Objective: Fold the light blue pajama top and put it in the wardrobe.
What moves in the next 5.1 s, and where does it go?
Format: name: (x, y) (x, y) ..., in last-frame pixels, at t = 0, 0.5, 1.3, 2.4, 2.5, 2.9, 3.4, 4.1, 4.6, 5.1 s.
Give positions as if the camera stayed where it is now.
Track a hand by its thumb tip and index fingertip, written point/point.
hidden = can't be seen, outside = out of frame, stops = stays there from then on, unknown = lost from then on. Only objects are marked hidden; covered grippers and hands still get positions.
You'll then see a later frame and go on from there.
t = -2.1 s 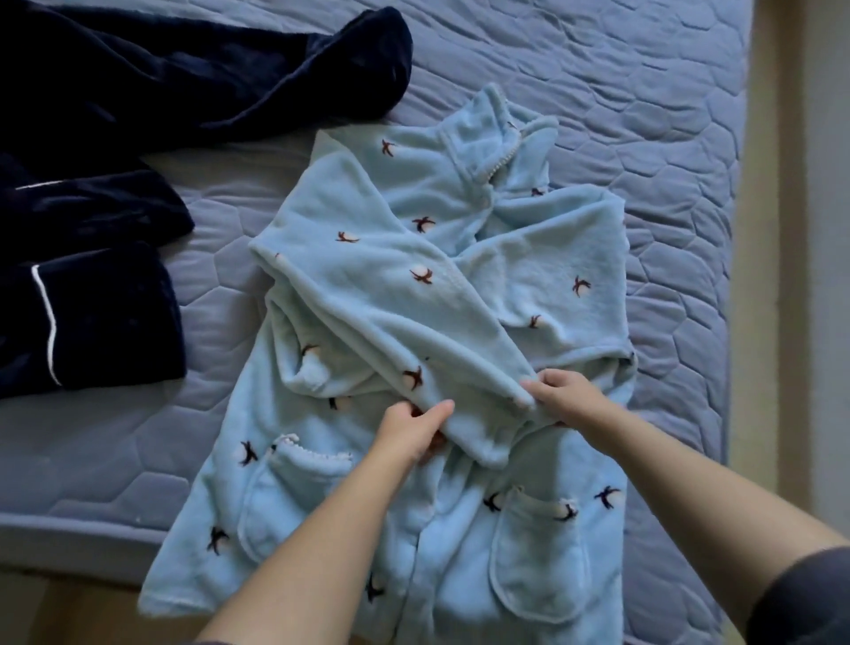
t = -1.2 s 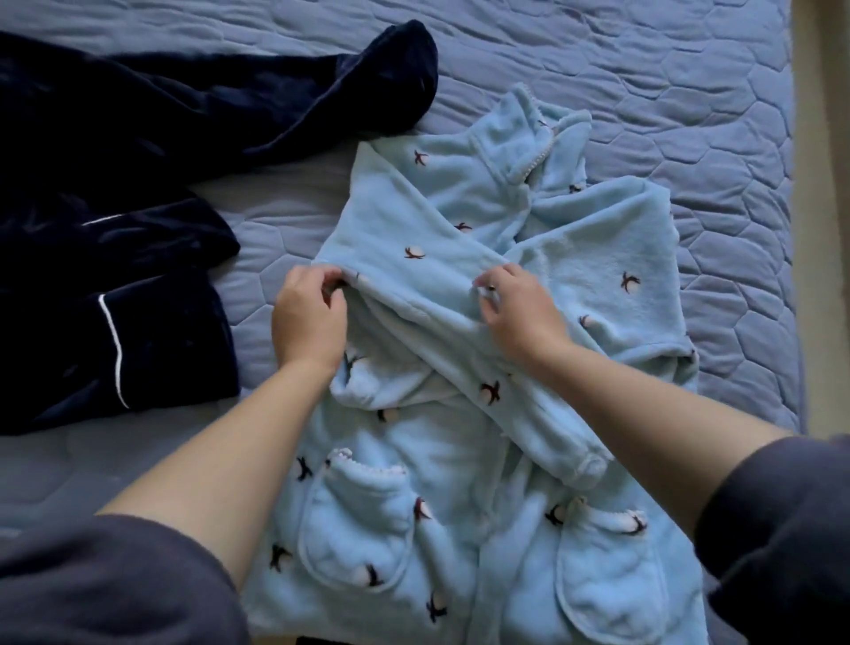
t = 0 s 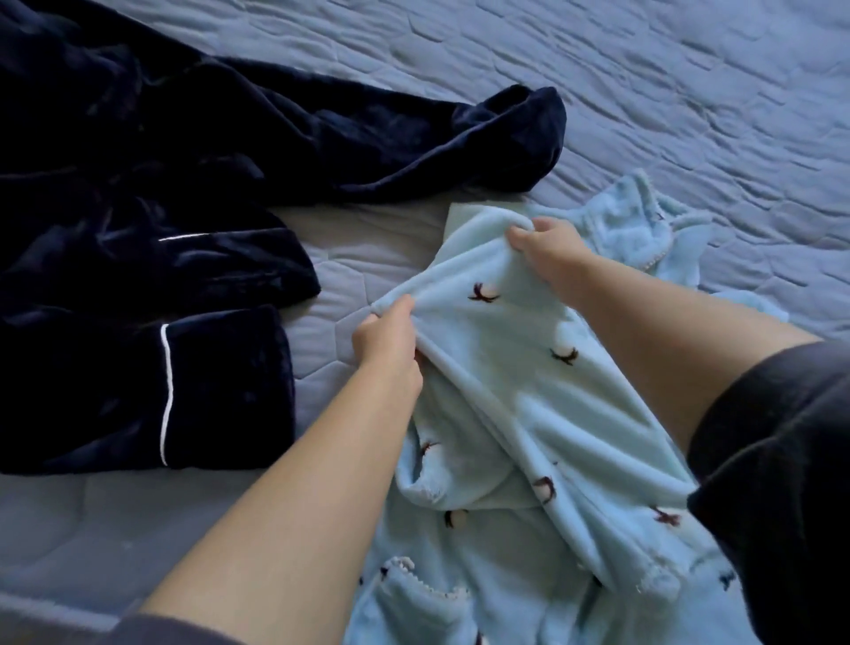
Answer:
light blue pajama top: (545, 432) (556, 439) (616, 515) (605, 505) (597, 497) (543, 470) (576, 491) (624, 526) outside (643, 290)
left hand: (412, 302)/(408, 307) (391, 325)/(409, 320) (545, 389)/(558, 387) (498, 434)/(487, 471) (494, 407)/(485, 430) (413, 359)/(403, 355) (379, 517)/(360, 521) outside (666, 21)/(638, 55) (574, 353)/(530, 370)
right hand: (507, 233)/(512, 245) (524, 291)/(525, 304) (744, 506)/(731, 523) (750, 516)/(736, 497) (712, 475)/(698, 457) (521, 366)/(526, 330) (640, 551)/(649, 496) outside outside (728, 488)/(776, 411)

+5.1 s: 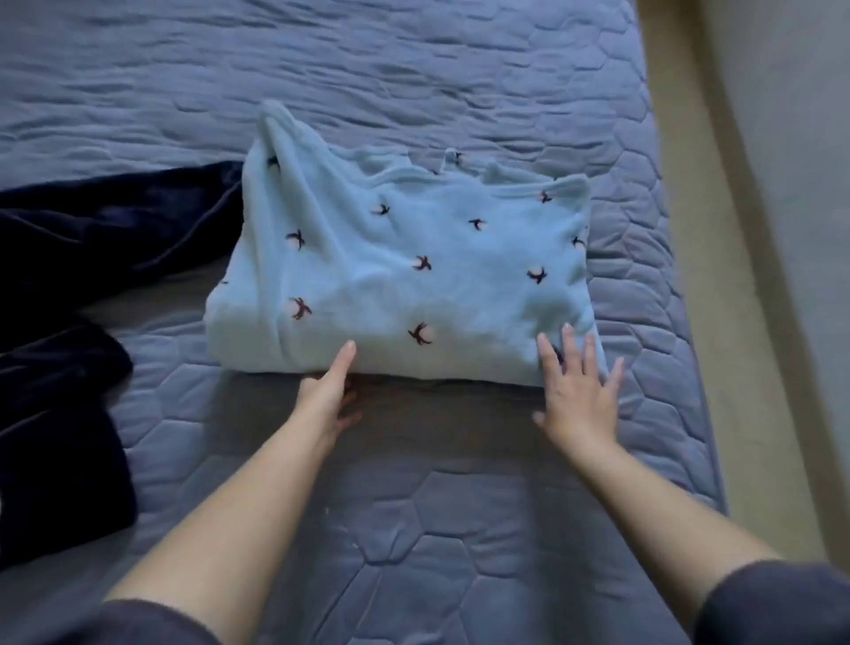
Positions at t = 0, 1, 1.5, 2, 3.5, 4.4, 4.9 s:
light blue pajama top: (405, 273) (403, 519) (404, 511) (401, 430) (462, 439) (463, 442) (473, 447)
left hand: (355, 346)/(345, 369) (287, 530)/(268, 548) (291, 532)/(315, 524) (188, 360)/(265, 377) (325, 368)/(313, 382) (393, 537)/(409, 416) (430, 454)/(417, 384)
right hand: (532, 409)/(544, 334) outside (461, 414)/(485, 425) (521, 310)/(514, 320) (607, 438)/(607, 455) (621, 578)/(624, 574) (631, 448)/(627, 458)

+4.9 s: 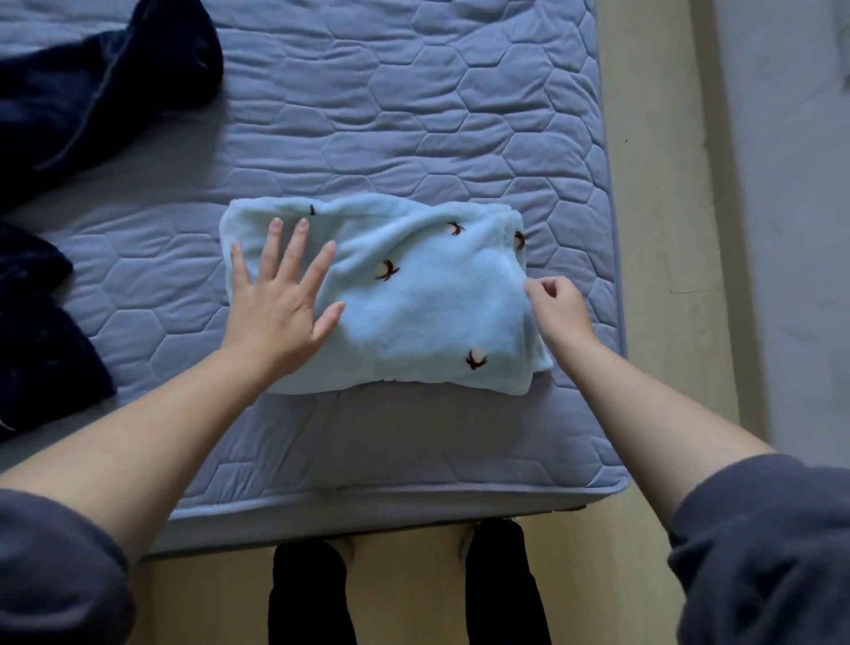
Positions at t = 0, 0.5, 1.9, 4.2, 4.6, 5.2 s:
light blue pajama top: (385, 293) (384, 294) (388, 318) hidden hidden hidden
left hand: (343, 299)/(327, 241) (343, 259)/(310, 205) (266, 287)/(291, 299) unknown
right hand: (525, 279)/(525, 290) (521, 271)/(545, 248) (496, 295)/(488, 301) unknown

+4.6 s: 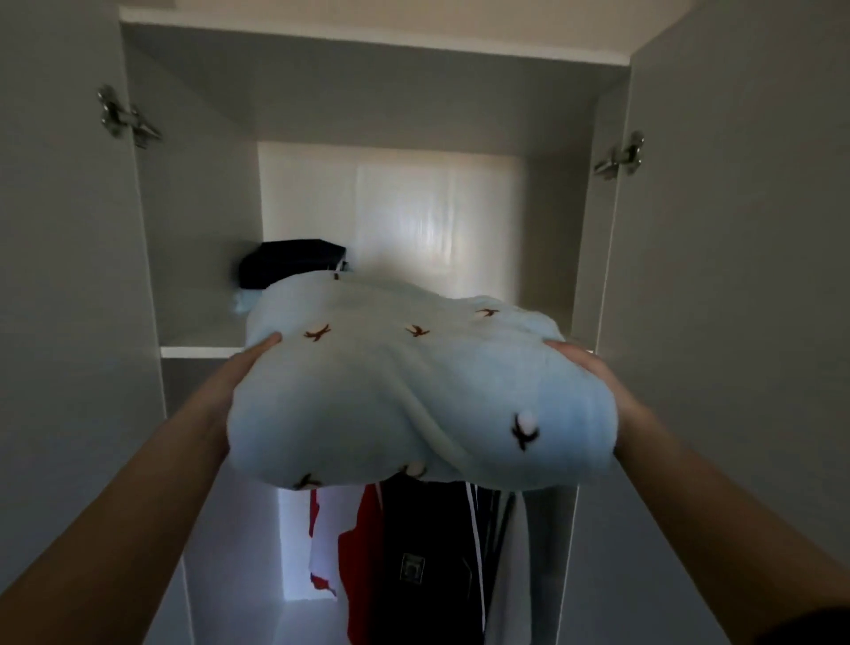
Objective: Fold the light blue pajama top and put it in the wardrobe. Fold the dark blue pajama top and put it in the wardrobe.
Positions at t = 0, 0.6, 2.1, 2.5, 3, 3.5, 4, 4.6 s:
light blue pajama top: hidden (412, 317) (400, 288) (400, 283) (401, 282) stops

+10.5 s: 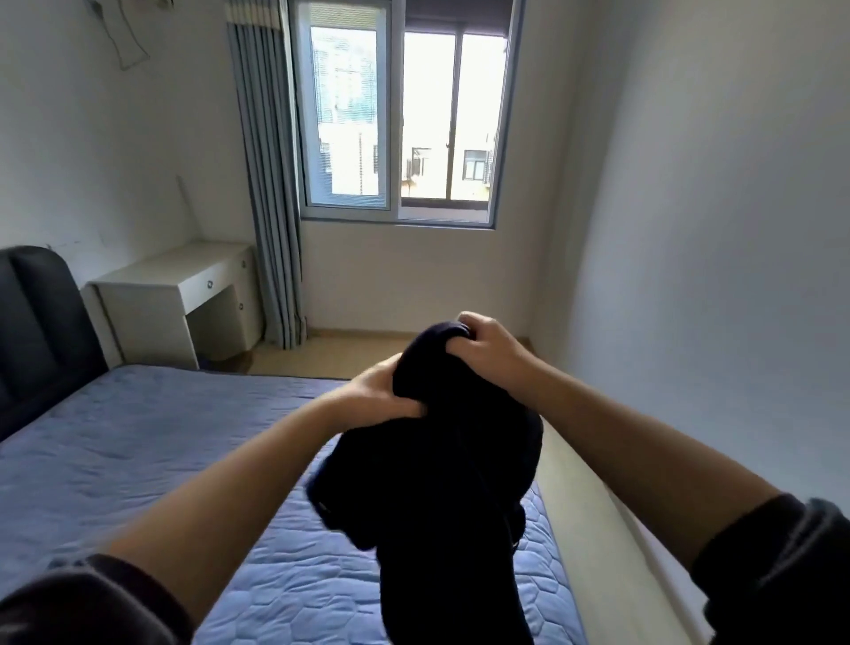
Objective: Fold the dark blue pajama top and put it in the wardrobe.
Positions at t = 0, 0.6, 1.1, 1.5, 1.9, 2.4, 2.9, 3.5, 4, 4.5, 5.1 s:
dark blue pajama top: (438, 472) (412, 443) (437, 494) (435, 467) (443, 443) (463, 418) (440, 480) (445, 488) (425, 496) (403, 473) outside
left hand: (417, 415)/(431, 370) (341, 347)/(353, 332) (405, 367)/(412, 359) (387, 328)/(387, 341) (429, 349)/(404, 345) (345, 294)/(363, 300) (448, 322)/(469, 318) (314, 398)/(333, 403) (356, 387)/(340, 371) (304, 362)/(296, 360) (255, 528)/(217, 510)
right hand: (446, 344)/(453, 347) (523, 338)/(517, 346) (449, 300)/(445, 308) (487, 360)/(490, 359) (471, 303)/(463, 301) (592, 300)/(592, 311) (468, 384)/(467, 350) (516, 336)/(500, 320) (569, 405)/(560, 400) (552, 377)/(558, 350) (722, 506)/(734, 523)

